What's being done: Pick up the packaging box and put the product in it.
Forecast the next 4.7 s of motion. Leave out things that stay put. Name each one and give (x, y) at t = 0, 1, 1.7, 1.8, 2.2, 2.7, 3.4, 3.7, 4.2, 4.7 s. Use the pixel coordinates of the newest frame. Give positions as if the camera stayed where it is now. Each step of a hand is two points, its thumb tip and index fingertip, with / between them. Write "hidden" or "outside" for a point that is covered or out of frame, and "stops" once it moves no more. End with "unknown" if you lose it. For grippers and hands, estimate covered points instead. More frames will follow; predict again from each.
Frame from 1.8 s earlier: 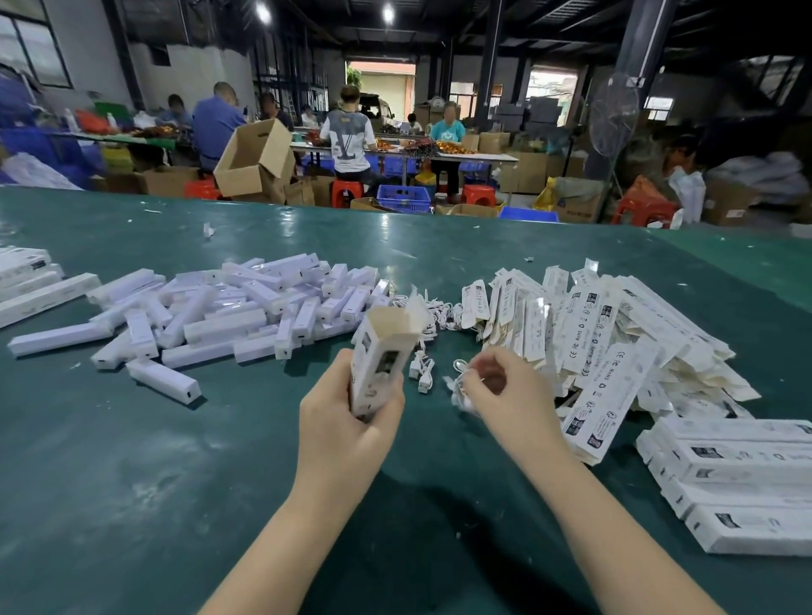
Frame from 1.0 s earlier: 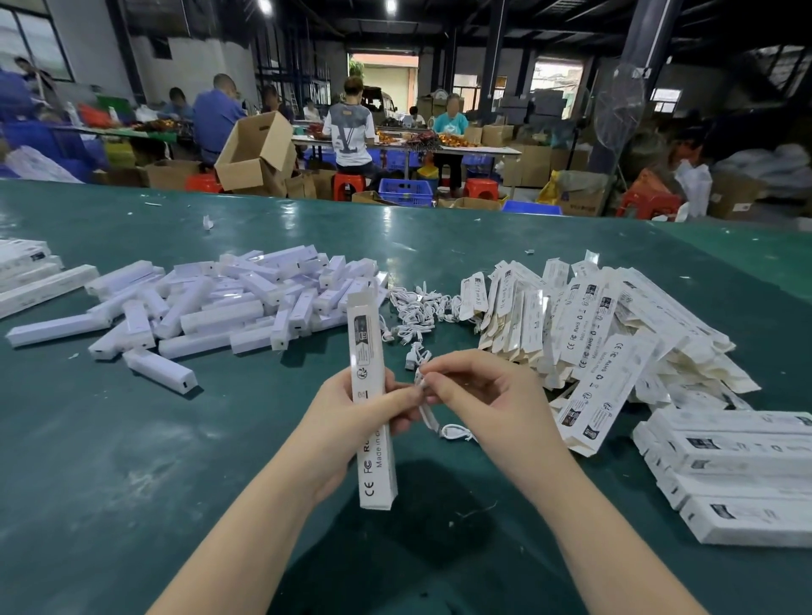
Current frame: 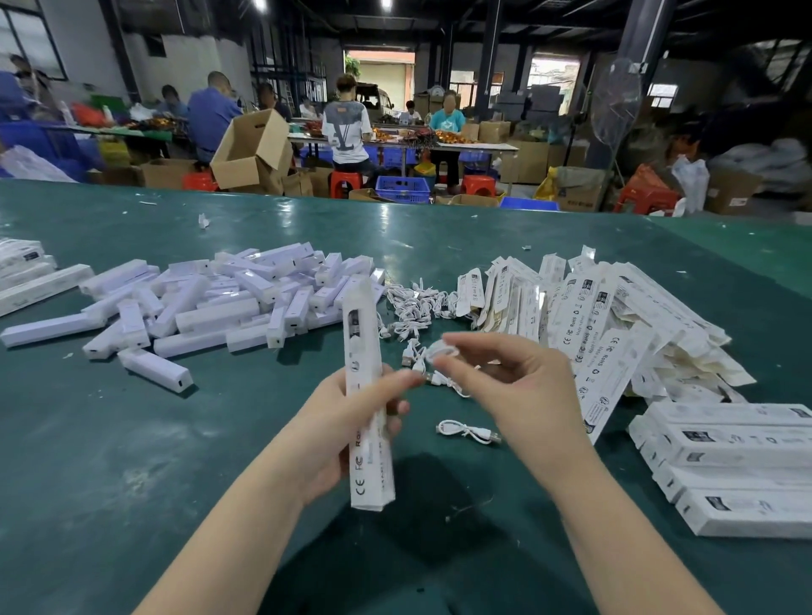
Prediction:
white printed packaging box: (365, 399) (387, 390) (384, 387) (387, 380) (387, 378) (385, 388) (387, 388) (388, 387) (428, 369) (611, 420)
coiled white USB cable: (440, 353) (458, 352) hidden hidden hidden hidden hidden hidden hidden hidden
left hand: (428, 377)/(410, 380) (386, 408)/(386, 392) (386, 400)/(377, 389) (391, 391)/(372, 391) (388, 391)/(370, 392) (385, 401)/(372, 394) (379, 411)/(378, 391) (377, 412)/(376, 390) (427, 400)/(408, 367) (452, 419)/(456, 367)
right hand: (433, 362)/(438, 341) (463, 340)/(465, 341) (437, 350)/(423, 349) (453, 360)/(426, 341) (434, 357)/(418, 342) (440, 354)/(431, 337) (452, 354)/(443, 337) (445, 356)/(437, 339) (465, 337)/(461, 305) (632, 459)/(582, 410)

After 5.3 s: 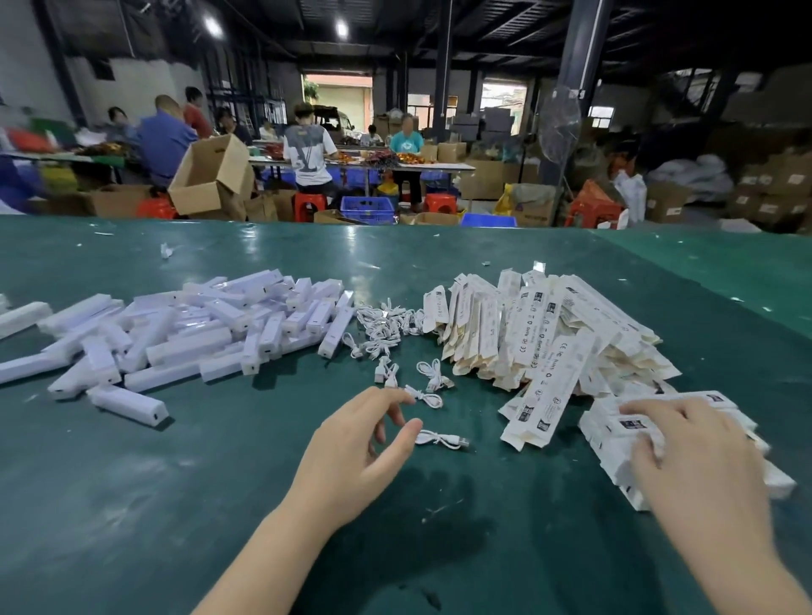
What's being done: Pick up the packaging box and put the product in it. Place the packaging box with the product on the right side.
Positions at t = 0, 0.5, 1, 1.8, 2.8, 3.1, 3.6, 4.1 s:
white printed packaging box: (679, 429) (600, 431) stops
white printed packaging box: hidden hidden hidden hidden (318, 376) (302, 371) (316, 384) (303, 378)
pile of white light bars: (203, 327) (203, 327) (218, 327) (213, 341) (198, 353) stops
left hand: (417, 425)/(421, 407) (255, 326)/(244, 311) (226, 309)/(221, 298) (240, 351)/(239, 340) (346, 345)/(367, 353) (336, 342)/(356, 347) (293, 332)/(340, 366) (294, 330)/(336, 359)
right hand: (659, 460)/(635, 428) (298, 362)/(299, 327) (248, 329)/(263, 309) (292, 369)/(294, 328) (385, 381)/(368, 381) (373, 403)/(368, 384) (355, 429)/(369, 405) (358, 415)/(369, 424)

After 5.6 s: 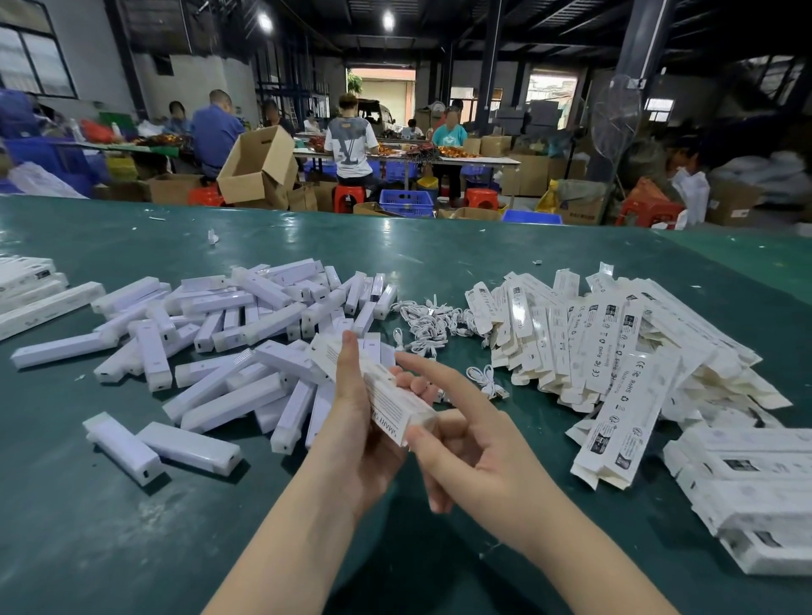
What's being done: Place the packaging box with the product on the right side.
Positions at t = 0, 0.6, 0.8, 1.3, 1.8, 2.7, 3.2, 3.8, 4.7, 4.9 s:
white printed packaging box: (370, 387) (363, 318) (353, 359) (372, 357) (406, 337) (425, 398) (429, 410) (430, 406) (404, 358) (404, 361)
white plastic light bar: hidden hidden hidden hidden (487, 374) (565, 346) (560, 359) (527, 356) hidden hidden
left hand: (348, 325)/(413, 374) (354, 367)/(345, 371) (335, 416)/(306, 397) (340, 406)/(336, 400) (435, 367)/(405, 393) (433, 412)/(420, 403) (427, 423)/(424, 400) (424, 423)/(431, 425) (423, 387)/(417, 385) (422, 391)/(415, 393)
right hand: (408, 435)/(391, 364) (402, 436)/(431, 343) (413, 427)/(428, 358) (430, 417)/(430, 368) (476, 380)/(476, 368) (552, 332)/(615, 302) (540, 345)/(602, 315) (521, 346)/(552, 304) (492, 449)/(487, 419) (501, 452)/(491, 453)

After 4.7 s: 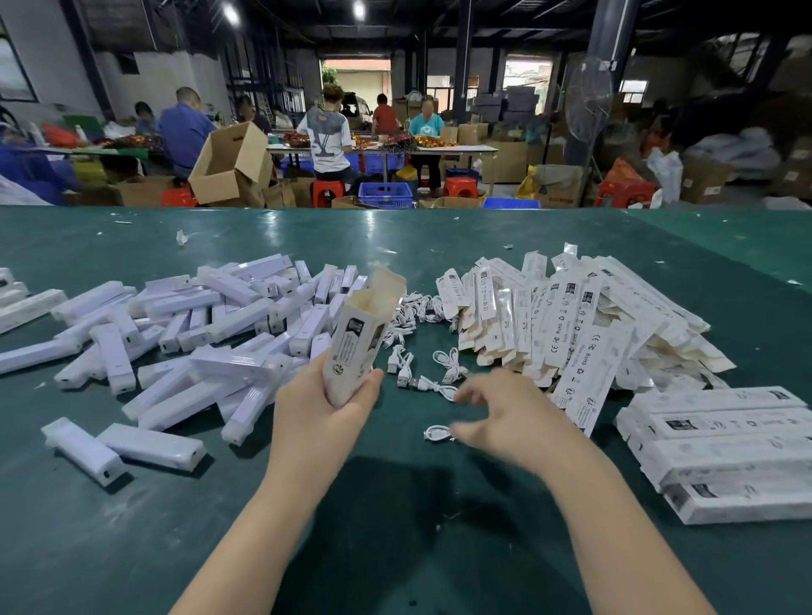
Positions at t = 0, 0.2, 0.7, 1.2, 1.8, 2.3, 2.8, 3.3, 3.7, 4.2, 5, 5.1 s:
coiled white USB cable: (440, 434) (449, 439) (409, 415) (397, 388) (385, 382) (388, 359) (388, 358) (417, 318) (422, 346) hidden hidden hidden
white printed packaging box: (357, 342) (357, 346) (361, 400) (349, 399) (342, 400) (345, 388) (326, 359) (360, 362) (373, 378) stops
left hand: (377, 370)/(370, 368) (377, 374)/(369, 376) (421, 411)/(413, 393) (398, 391)/(403, 394) (386, 378)/(395, 373) (375, 347)/(388, 365) (386, 344)/(369, 357) (357, 372)/(335, 388) (370, 390)/(337, 409) (376, 393)/(357, 410) (381, 392)/(366, 403) (381, 392)/(367, 405)
right hand: (451, 426)/(448, 398) (460, 429)/(450, 430) (412, 403)/(404, 378) (392, 417)/(388, 348) (398, 396)/(394, 362) (395, 370)/(399, 347) (384, 368)/(387, 348) (435, 332)/(428, 299) (442, 343)/(420, 321) (415, 353)/(411, 351) (421, 350)/(406, 321) (423, 351)/(400, 322)

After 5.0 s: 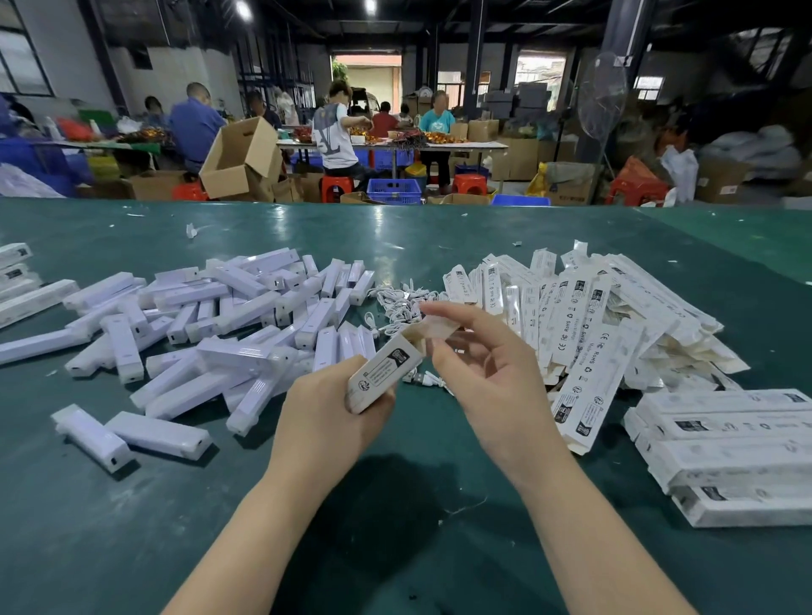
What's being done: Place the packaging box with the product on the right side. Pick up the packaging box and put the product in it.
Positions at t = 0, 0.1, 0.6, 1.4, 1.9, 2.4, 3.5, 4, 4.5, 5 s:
white printed packaging box: (379, 375) (378, 375) (382, 380) (384, 389) (384, 388) (388, 388) (757, 451) (807, 501) (779, 502) (779, 502)
white printed packaging box: (596, 383) (596, 383) (596, 383) (596, 383) (596, 383) (596, 383) (596, 383) (596, 383) (604, 364) (609, 315)
left hand: (385, 385)/(370, 396) (385, 385)/(370, 398) (386, 392)/(365, 403) (393, 401)/(382, 414) (396, 396)/(373, 415) (397, 405)/(383, 419) (451, 398)/(451, 391) (432, 401)/(444, 414) (358, 394)/(343, 352) (366, 370)/(352, 344)
right hand: (425, 344)/(411, 314) (427, 345)/(405, 315) (413, 341)/(408, 324) (397, 349)/(367, 306) (416, 338)/(383, 297) (394, 365)/(390, 294) (806, 493)/(739, 439) (738, 505)/(756, 434) (487, 399)/(499, 365) (580, 363)/(601, 302)

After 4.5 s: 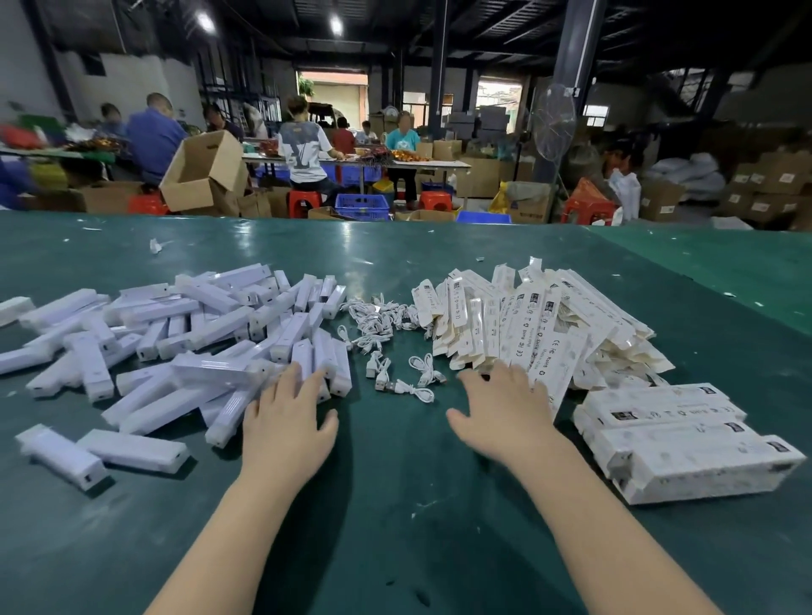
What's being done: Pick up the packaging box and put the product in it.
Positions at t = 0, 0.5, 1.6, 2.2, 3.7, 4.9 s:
white printed packaging box: (554, 368) (558, 324) (332, 391) (312, 387) (290, 383) (301, 366)
left hand: (334, 403)/(318, 364) (342, 380)/(328, 356) (357, 350)/(364, 342) (306, 330)/(318, 350) (305, 336)/(323, 362) (331, 361)/(327, 376)
right hand: (454, 402)/(465, 372) (534, 367)/(550, 313) (373, 392)/(359, 415) (362, 438)/(356, 393) (358, 424)/(353, 434) (338, 445)/(380, 328)

